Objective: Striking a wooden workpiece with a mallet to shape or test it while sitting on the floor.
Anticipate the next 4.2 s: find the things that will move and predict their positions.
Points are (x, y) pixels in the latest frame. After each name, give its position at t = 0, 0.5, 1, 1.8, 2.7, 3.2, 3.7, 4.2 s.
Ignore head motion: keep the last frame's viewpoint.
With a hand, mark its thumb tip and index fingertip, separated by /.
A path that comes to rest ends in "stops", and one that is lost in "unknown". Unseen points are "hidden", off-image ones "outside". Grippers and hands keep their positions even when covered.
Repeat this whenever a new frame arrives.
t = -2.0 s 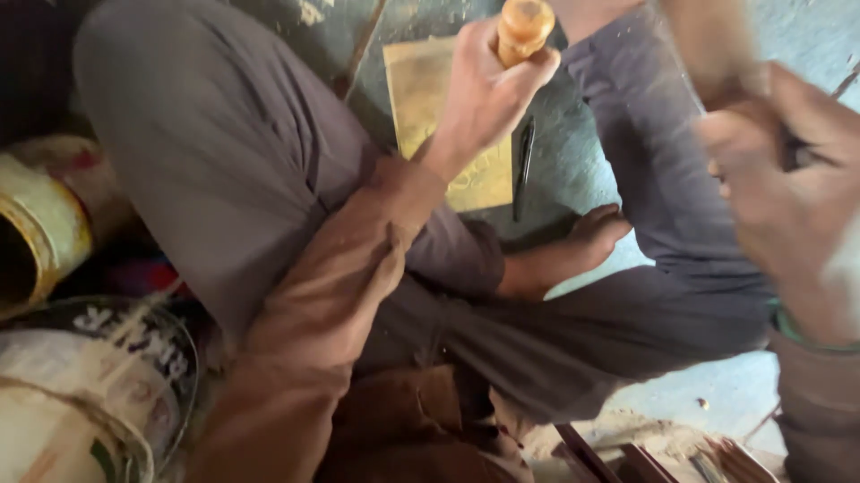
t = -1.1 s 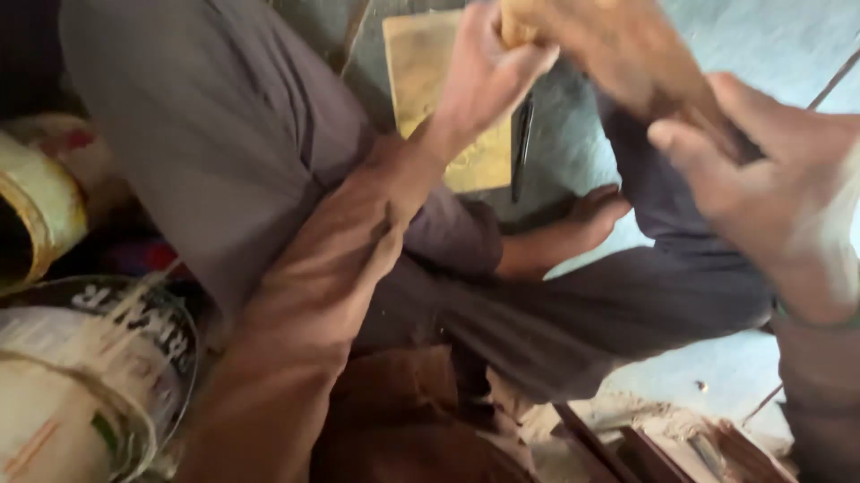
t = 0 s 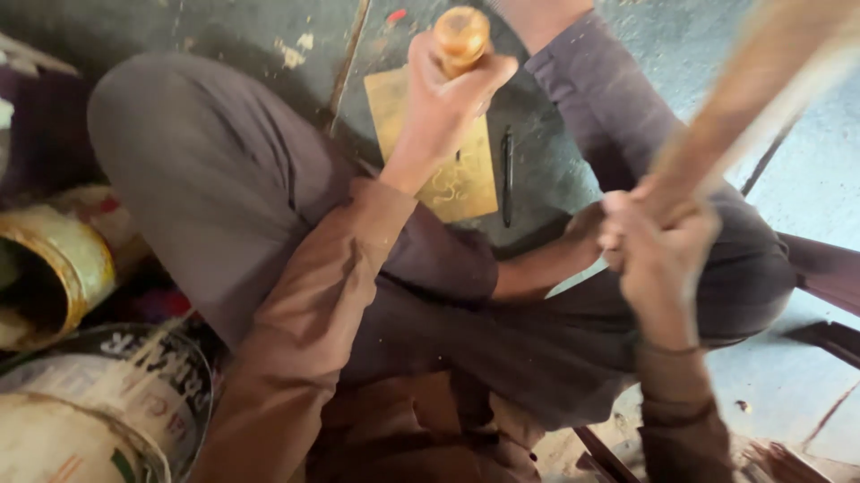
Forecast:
chisel with turned wooden handle: (458, 47) (474, 53) (597, 152) (600, 163) (601, 176) (602, 166) (600, 170) (593, 174)
flat wooden mallet: (726, 114) (609, 111) (701, 152) (699, 224) (639, 242) (639, 230) (636, 238) (672, 239)
left hand: (508, 64)/(488, 83) (526, 69)/(506, 86) (598, 177)/(598, 147) (595, 195)/(577, 187) (590, 207)/(584, 198) (592, 197)/(582, 190) (585, 204)/(574, 198) (583, 204)/(582, 196)
right hand: (612, 198)/(632, 199) (551, 193)/(571, 194) (609, 222)/(621, 233) (655, 286)/(639, 277) (638, 309)/(624, 317) (644, 304)/(634, 304) (630, 304)/(617, 305) (628, 307)/(614, 315)

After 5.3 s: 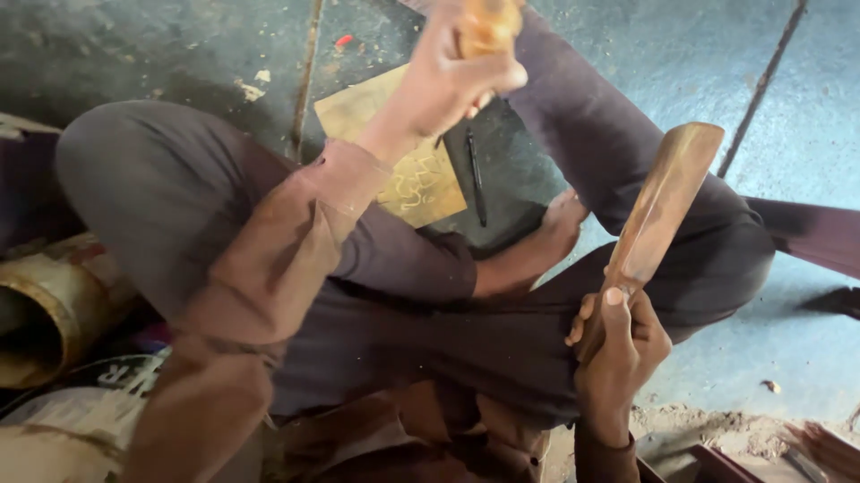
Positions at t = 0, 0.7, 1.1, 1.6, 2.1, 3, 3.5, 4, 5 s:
chisel with turned wooden handle: (485, 32) (406, 36) (409, 39) (416, 48) (417, 48) (421, 61) (423, 63) (440, 72) (433, 58)
flat wooden mallet: (652, 231) (622, 215) (613, 211) (590, 78) (607, 21) (699, 56) (694, 56) (562, 106) (621, 51)
left hand: (519, 83)/(507, 69) (450, 45)/(441, 67) (451, 45)/(446, 66) (447, 48)/(437, 68) (451, 58)/(441, 77) (452, 55)/(441, 67) (456, 62)/(441, 69) (470, 79)/(458, 77) (460, 74)/(456, 82)
right hand: (619, 290)/(604, 272) (589, 279)/(577, 280) (581, 278)/(571, 280) (596, 141)/(602, 131) (607, 76)/(625, 27) (719, 116)/(697, 170) (722, 126)/(698, 174) (670, 130)/(685, 107) (610, 110)/(612, 84)

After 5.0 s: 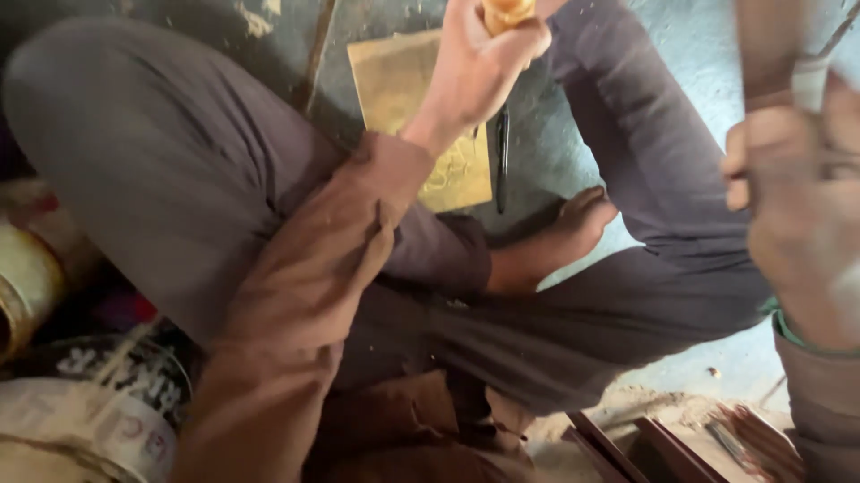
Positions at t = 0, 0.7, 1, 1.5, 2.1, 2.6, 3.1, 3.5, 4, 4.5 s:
chisel with turned wooden handle: (505, 13) (500, 26) (510, 43) (529, 43) (539, 41) (557, 39) (581, 44) (527, 16) (527, 30) (539, 39)
flat wooden mallet: (770, 60) (712, 66) (653, 88) (676, 82) (769, 97) (800, 97) (682, 174) (681, 167) (799, 113) (767, 102)
left hand: (534, 39)/(525, 49) (535, 40)/(520, 53) (545, 58)/(530, 62) (556, 60)/(540, 59) (562, 74)/(555, 70) (572, 87)/(555, 83) (597, 103)/(581, 65) (567, 46)/(551, 61) (562, 53)/(543, 54) (563, 73)/(550, 76)
right hand: (743, 127)/(734, 93) (697, 139)/(705, 114) (706, 142)/(718, 121) (716, 146)/(714, 123) (716, 159)/(713, 141) (753, 196)/(739, 196) (623, 252)/(628, 251) (623, 244)/(622, 236) (746, 178)/(744, 168) (740, 175)/(732, 182)

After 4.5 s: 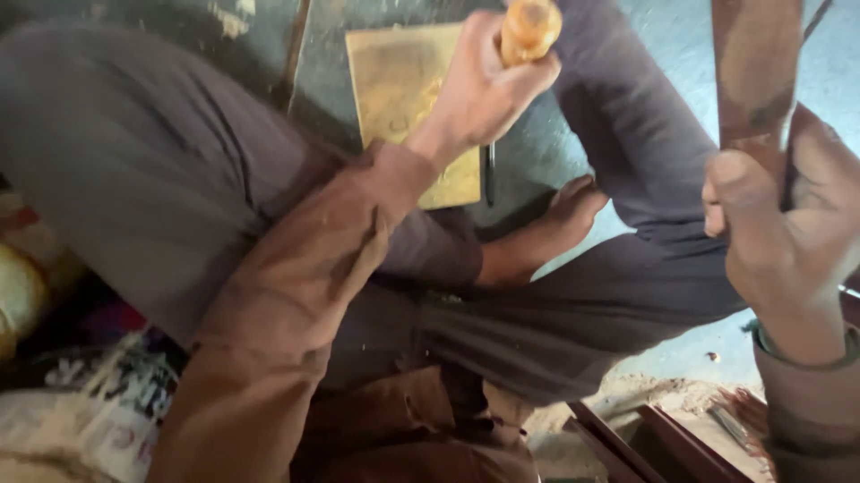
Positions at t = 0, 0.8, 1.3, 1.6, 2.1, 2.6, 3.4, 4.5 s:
chisel with turned wooden handle: (527, 35) (527, 36) (530, 51) (532, 53) (471, 103) (438, 77) (532, 21) (531, 33)
flat wooden mallet: (755, 87) (649, 100) (640, 107) (660, 99) (719, 185) (752, 188) (789, 216) (770, 172)
yellowish carved wooden board: (408, 113) (408, 113) (408, 113) (408, 113) (403, 147) (412, 144) (420, 150) (420, 150)
left hand: (552, 68)/(540, 71) (556, 77)/(545, 78) (558, 88)/(547, 91) (561, 73)/(540, 60) (446, 120)/(454, 91) (411, 84)/(411, 65) (551, 63)/(528, 71) (549, 70)/(530, 35)
right hand: (730, 162)/(724, 169) (673, 182)/(692, 147) (677, 184)/(691, 146) (679, 197)/(678, 169) (687, 267)/(666, 264) (712, 264)/(696, 247) (668, 269)/(688, 245) (649, 252)/(677, 228)

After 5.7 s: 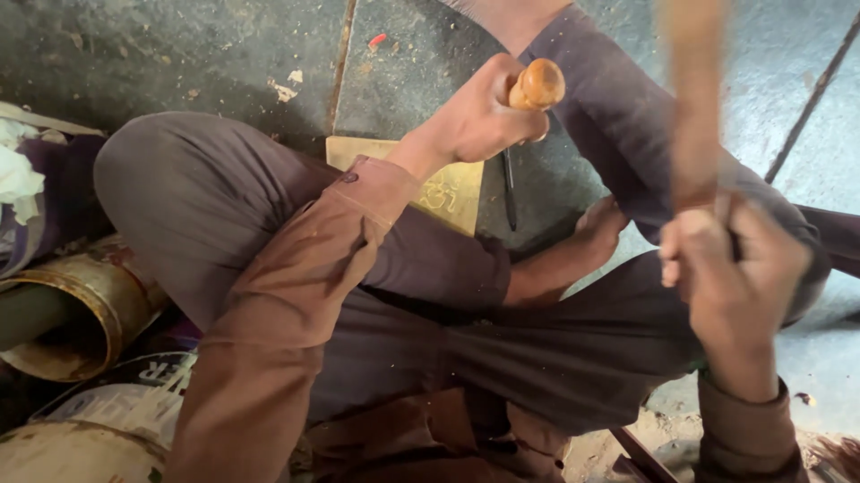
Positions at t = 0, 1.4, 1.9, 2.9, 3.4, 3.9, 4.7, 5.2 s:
chisel with turned wooden handle: (532, 89) (516, 77) (515, 76) (517, 83) (517, 76) (525, 89) (529, 101) (498, 66)
flat wooden mallet: (696, 127) (601, 117) (583, 124) (680, 134) (666, 151) (672, 144) (607, 144) (596, 145)
left hand: (541, 128)/(523, 127) (531, 113)/(518, 116) (532, 111)/(531, 109) (529, 124)/(515, 122) (533, 116)/(520, 107) (536, 128)/(524, 124) (533, 144)/(518, 136) (519, 112)/(506, 110)
right hand: (688, 210)/(679, 221) (638, 189)/(635, 199) (627, 191)/(626, 202) (658, 219)/(646, 239) (653, 223)/(640, 232) (656, 224)/(640, 225) (624, 237)/(616, 236) (605, 227)/(622, 199)

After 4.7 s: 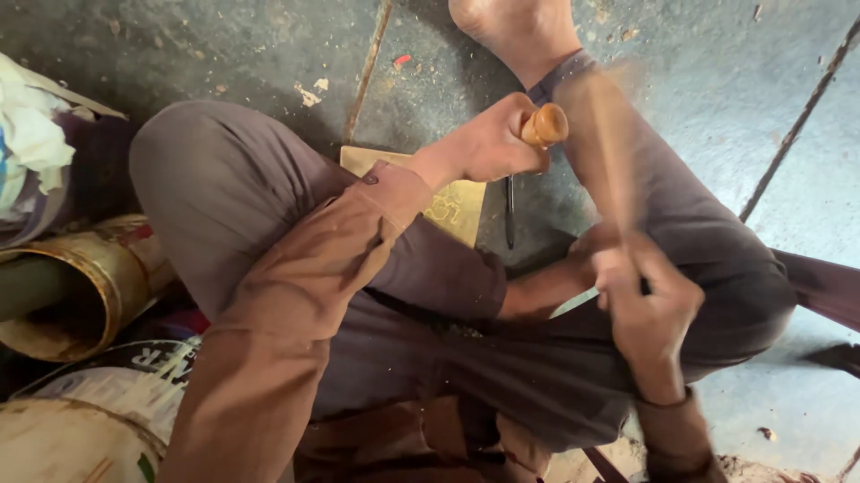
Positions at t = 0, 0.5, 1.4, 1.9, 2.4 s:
chisel with turned wooden handle: (540, 127) (518, 94) (518, 114) (524, 82) (529, 88)
flat wooden mallet: (611, 168) (599, 170) (557, 215) stops
left hand: (541, 166)/(528, 157) (532, 136)/(521, 133) (525, 133)/(514, 117) (533, 103)/(512, 97) (537, 112)/(528, 98)
right hand: (622, 252)/(613, 252) (603, 245)/(618, 222) (528, 55)/(555, 32) unknown

